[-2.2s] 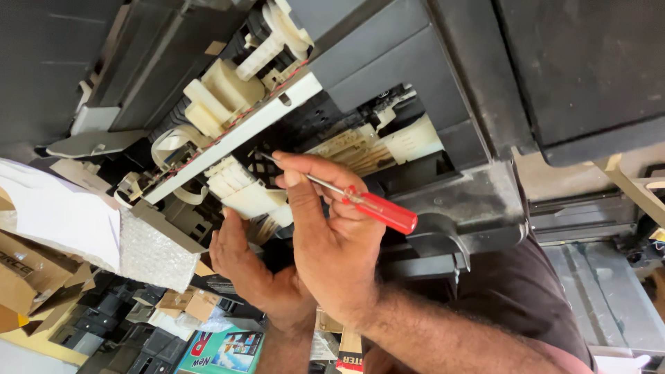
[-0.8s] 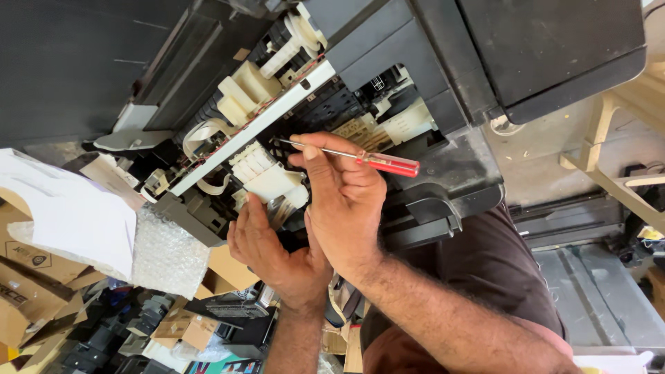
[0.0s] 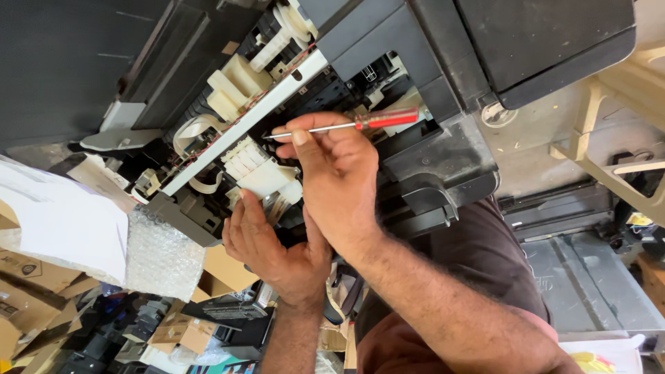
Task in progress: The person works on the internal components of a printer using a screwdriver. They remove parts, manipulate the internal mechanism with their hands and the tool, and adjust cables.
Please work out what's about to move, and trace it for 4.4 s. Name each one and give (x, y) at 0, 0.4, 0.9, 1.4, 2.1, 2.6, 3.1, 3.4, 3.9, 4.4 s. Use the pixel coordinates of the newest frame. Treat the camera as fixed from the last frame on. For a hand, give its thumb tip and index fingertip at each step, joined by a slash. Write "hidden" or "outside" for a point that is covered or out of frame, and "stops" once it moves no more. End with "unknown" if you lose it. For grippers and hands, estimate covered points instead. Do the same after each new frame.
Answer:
red-handled screwdriver: (341, 127) (338, 126) (343, 113) (341, 108) (338, 88) (340, 83) (339, 66) stops
left hand: (308, 206)/(246, 192) (314, 210)/(244, 192) (308, 204)/(247, 189) (309, 202)/(243, 188) (301, 205)/(241, 189) (268, 198)/(209, 196) (269, 149)/(233, 174) (269, 147)/(234, 172) (274, 144)/(230, 173) (278, 146)/(235, 176)
right hand: (299, 133)/(292, 128) (292, 131)/(287, 123) (297, 120)/(291, 118) (296, 119)/(290, 117) (298, 104)/(297, 106) (298, 102)/(295, 103) (298, 87)/(299, 86) (297, 87)/(295, 84) (297, 88)/(297, 88) (302, 87)/(301, 86)

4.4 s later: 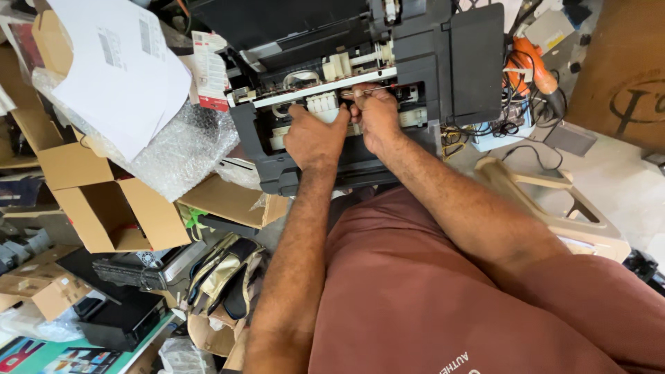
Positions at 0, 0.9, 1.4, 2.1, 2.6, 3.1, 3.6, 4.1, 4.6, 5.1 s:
left hand: (346, 109)/(304, 116) (343, 125)/(303, 116) (350, 124)/(312, 119) (351, 127)/(316, 119) (338, 129)/(298, 122) (323, 125)/(291, 121) (315, 126)/(295, 130) (296, 160)/(266, 124) (322, 150)/(299, 135) (329, 146)/(315, 135)
right hand: (356, 91)/(355, 90) (368, 94)/(369, 92) (362, 96)/(361, 96) (362, 94)/(363, 94) (369, 97)/(369, 95) (364, 102)/(357, 86) (368, 101)/(362, 84) (369, 102)/(369, 90) (365, 94)/(363, 92) (363, 92)/(360, 91)

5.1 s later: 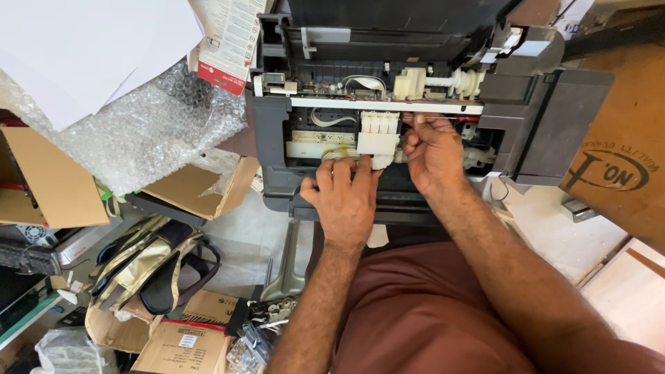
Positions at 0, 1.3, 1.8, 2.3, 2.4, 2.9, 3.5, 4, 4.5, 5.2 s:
red-handled screwdriver: (447, 118) (444, 119) (445, 120) (444, 119) (445, 119) (443, 121) (443, 119) (445, 114) (455, 107) (452, 100)
left hand: (378, 174)/(366, 158) (382, 168)/(368, 157) (386, 169)/(353, 177) (403, 194)/(370, 213) (409, 201)/(371, 220) (397, 187)/(371, 213) (396, 184)/(371, 211) (394, 182)/(370, 208) (396, 178)/(374, 203) (389, 172)/(374, 194)
right hand: (420, 115)/(418, 113) (418, 115)/(416, 116) (419, 116)/(417, 116) (420, 115)/(415, 115) (420, 115)/(415, 116) (418, 116)/(414, 116) (417, 116)/(418, 115) (419, 112)/(420, 103) (425, 113)/(424, 97) (430, 108)/(434, 95)

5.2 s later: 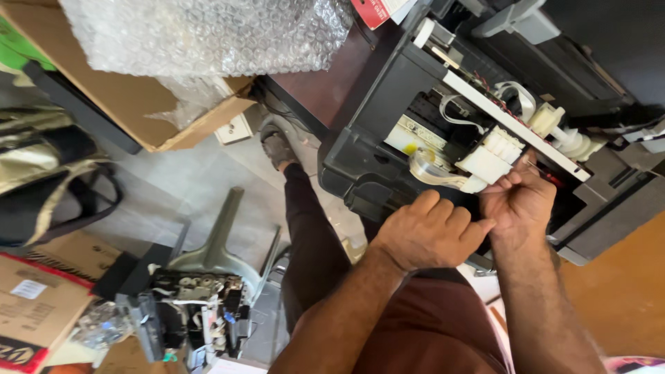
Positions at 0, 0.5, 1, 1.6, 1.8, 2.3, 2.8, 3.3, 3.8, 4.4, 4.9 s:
red-handled screwdriver: (543, 171) hidden hidden hidden hidden (546, 158) (552, 168) (547, 168) (545, 164) (538, 166) (532, 165)
left hand: (487, 221)/(453, 233) (470, 209)/(453, 224) (475, 214)/(461, 215) (460, 203)/(453, 205) (468, 197)/(459, 201) (497, 153)/(442, 113) (494, 152)/(459, 114) (494, 144)/(457, 116) (494, 142)/(463, 107) (489, 147)/(457, 118) (512, 150)/(481, 108)
right hand: (515, 165)/(527, 156) (533, 162)/(540, 159) (550, 154)/(554, 175) (521, 146)/(527, 149) (524, 142)/(528, 136) (525, 144)/(526, 118) (524, 161)/(523, 137) (512, 166)/(519, 154) (511, 167)/(512, 142) (502, 163)/(506, 154) (498, 165)/(507, 151)

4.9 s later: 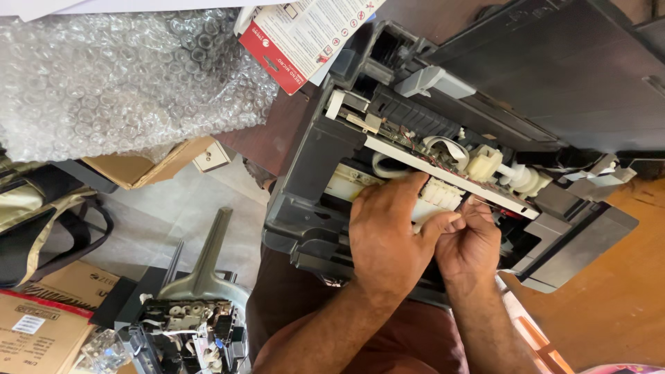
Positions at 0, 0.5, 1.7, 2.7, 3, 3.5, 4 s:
red-handled screwdriver: (494, 208) (498, 210) (502, 205) (511, 230) (480, 232) (488, 246) (479, 242)
left hand: (455, 215)/(422, 175) (439, 240)/(424, 167) (439, 227)/(427, 178) (430, 234)/(429, 193) (436, 240)/(430, 197) (393, 256)/(393, 223) (381, 245)/(386, 222)
right hand: (462, 206)/(469, 192) (466, 204)/(467, 192) (467, 201)/(472, 197) (483, 211)/(485, 203) (472, 243)/(466, 238) (477, 246)/(489, 236) (481, 238)/(483, 234)

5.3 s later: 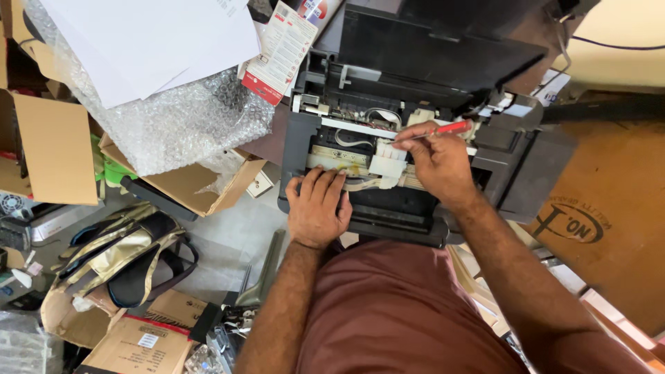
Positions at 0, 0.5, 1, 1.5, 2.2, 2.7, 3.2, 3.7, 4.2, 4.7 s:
red-handled screwdriver: (429, 134) (414, 141) (420, 122) (421, 130) (420, 116) (425, 129) (462, 140) (438, 149) (444, 141) (431, 132)
right hand: (406, 141)/(402, 141) (397, 141)/(395, 138) (397, 138)/(392, 137) (397, 136)/(395, 136) (395, 137)/(392, 135) (396, 137)/(395, 136) (430, 145)/(431, 143) (418, 147)/(416, 144) (419, 147)/(412, 145) (420, 146)/(410, 147)

